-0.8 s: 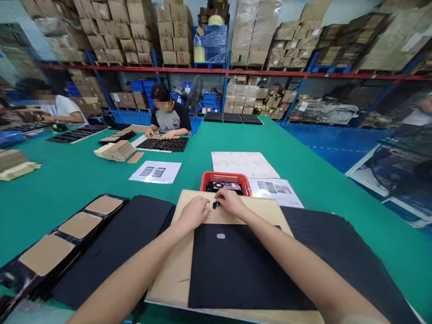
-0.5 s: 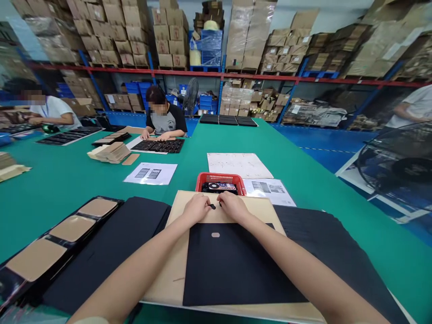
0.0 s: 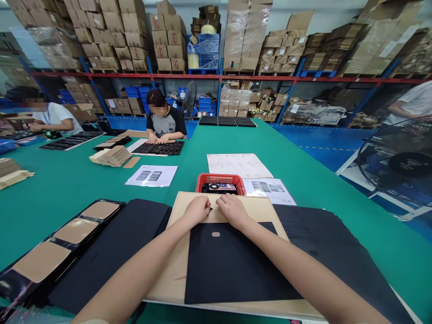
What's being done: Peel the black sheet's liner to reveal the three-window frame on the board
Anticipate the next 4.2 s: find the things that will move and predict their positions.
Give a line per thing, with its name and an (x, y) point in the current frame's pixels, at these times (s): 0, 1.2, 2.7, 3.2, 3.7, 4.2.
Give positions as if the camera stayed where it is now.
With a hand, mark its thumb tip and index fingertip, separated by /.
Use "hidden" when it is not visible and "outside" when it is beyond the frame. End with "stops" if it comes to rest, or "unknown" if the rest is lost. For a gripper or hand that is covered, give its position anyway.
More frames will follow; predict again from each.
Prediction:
small black oval piece: hidden hidden (218, 210) (219, 209) (215, 213) (219, 233)
left hand: (213, 207)/(209, 206) (205, 212)/(206, 215) (202, 217)/(211, 216) (196, 216)/(208, 214) (202, 223)/(208, 217) (216, 229)/(214, 241)
right hand: (221, 205)/(218, 207) (209, 203)/(207, 204) (223, 210)/(215, 208) (223, 207)/(220, 208) (217, 212)/(218, 212) (220, 228)/(223, 233)

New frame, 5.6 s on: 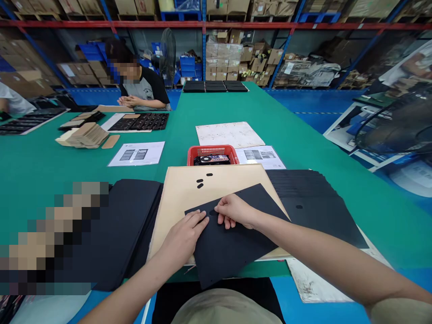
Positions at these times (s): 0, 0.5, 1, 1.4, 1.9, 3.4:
black sheet with oval hole: (233, 236) (233, 237) (234, 237) (234, 237) (234, 237) (233, 222)
left hand: (195, 230)/(211, 219) (195, 229)/(211, 219) (193, 227)/(212, 215) (193, 225)/(211, 214) (192, 222)/(211, 210) (197, 212)/(211, 201)
right hand: (215, 208)/(218, 215) (215, 208)/(217, 214) (215, 208)/(218, 215) (215, 208)/(218, 215) (227, 200)/(225, 204) (234, 205)/(217, 196)

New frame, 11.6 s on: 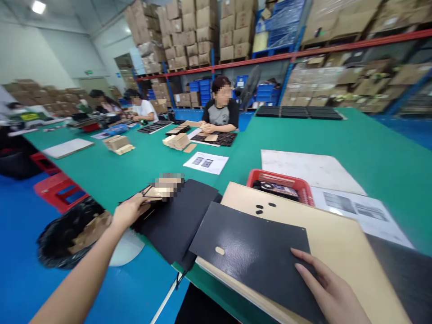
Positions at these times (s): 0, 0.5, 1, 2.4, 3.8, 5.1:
black sheet with oval hole and glossy back: (253, 257) (290, 264) (295, 269) hidden hidden hidden
black three-window frame: (157, 192) (186, 189) (263, 180) (309, 265) (312, 267) (297, 267)
right hand: (299, 263)/(291, 252) (361, 284)/(339, 265) (305, 286)/(314, 252) (375, 301)/(372, 311) (387, 309)/outside (383, 302)/(390, 312)

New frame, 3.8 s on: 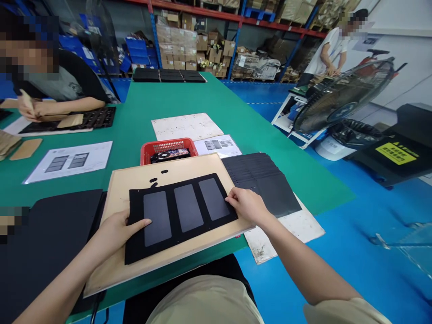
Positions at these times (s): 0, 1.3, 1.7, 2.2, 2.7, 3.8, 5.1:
black three-window frame: (187, 209) (180, 216) (177, 214) (177, 214) (177, 214) (177, 214) (184, 211)
left hand: (153, 216)/(132, 226) (123, 215)/(125, 202) (121, 211)/(127, 213) (121, 210)/(127, 213) (120, 215)/(132, 209) (122, 221)/(138, 206) (143, 232)/(138, 206)
right hand: (229, 198)/(233, 203) (224, 197)/(230, 198) (181, 203)/(186, 203) (145, 213)/(136, 208) (144, 209)/(131, 209) (177, 225)/(172, 207) (212, 192)/(210, 178)

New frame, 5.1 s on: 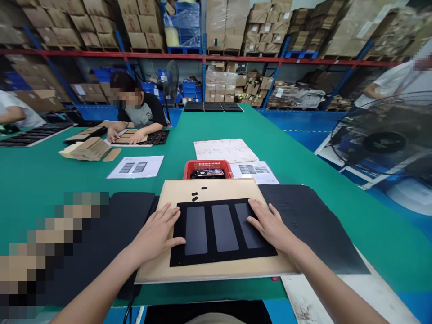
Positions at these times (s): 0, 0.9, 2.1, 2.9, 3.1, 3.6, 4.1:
black three-window frame: (224, 228) (223, 229) (227, 240) hidden hidden hidden hidden
left hand: (185, 238)/(183, 213) (172, 212)/(173, 216) (191, 289)/(212, 257) (190, 222)/(185, 198) (198, 252)/(190, 218) (201, 241)/(189, 214) (191, 241)/(184, 216)
right hand: (249, 216)/(247, 202) (262, 213)/(260, 198) (260, 253)/(251, 224) (255, 208)/(258, 193) (248, 225)/(251, 205) (208, 200)/(205, 199) (198, 198)/(196, 199)

